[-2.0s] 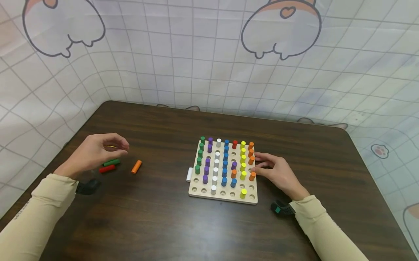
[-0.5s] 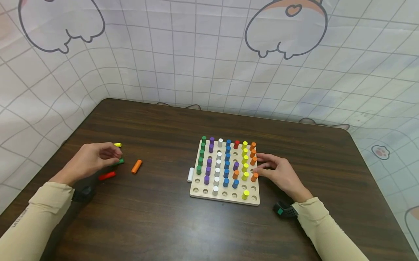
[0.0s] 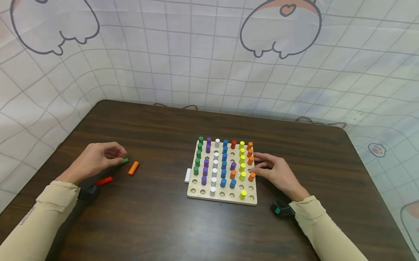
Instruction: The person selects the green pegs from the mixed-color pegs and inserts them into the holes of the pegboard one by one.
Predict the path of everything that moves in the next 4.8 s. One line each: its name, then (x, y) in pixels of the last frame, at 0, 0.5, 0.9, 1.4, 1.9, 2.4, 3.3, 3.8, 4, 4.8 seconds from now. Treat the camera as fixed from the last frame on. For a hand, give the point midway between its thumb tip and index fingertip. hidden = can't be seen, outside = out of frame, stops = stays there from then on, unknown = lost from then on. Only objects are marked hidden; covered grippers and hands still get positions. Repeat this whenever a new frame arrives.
green peg: (123, 161) (132, 157) (132, 157) (137, 153) (150, 151) (162, 152) (175, 163) (183, 169) (186, 171) (193, 177)
left hand: (129, 158) (135, 155) (136, 157) (141, 154) (154, 152) (164, 154) (177, 165) (184, 170) (188, 172) (194, 177)

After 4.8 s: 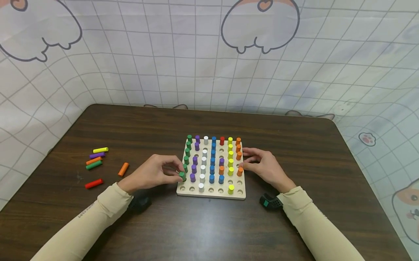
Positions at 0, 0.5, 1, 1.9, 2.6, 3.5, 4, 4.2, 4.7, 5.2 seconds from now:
left hand: (183, 175) (183, 175) (175, 172) (110, 151) (102, 160) (99, 163) (101, 165) (102, 166) (105, 171) (109, 166)

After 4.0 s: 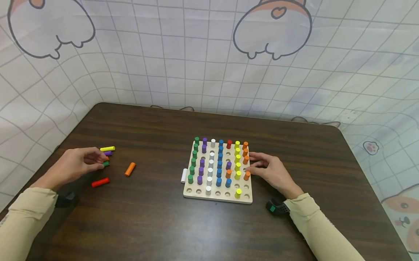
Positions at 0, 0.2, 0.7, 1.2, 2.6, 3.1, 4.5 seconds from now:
green peg: (105, 165) (105, 166) (107, 170) (111, 166) (162, 160) (174, 169) (189, 187)
left hand: (109, 164) (109, 165) (113, 170) (116, 166) (163, 162) (174, 171) (190, 186)

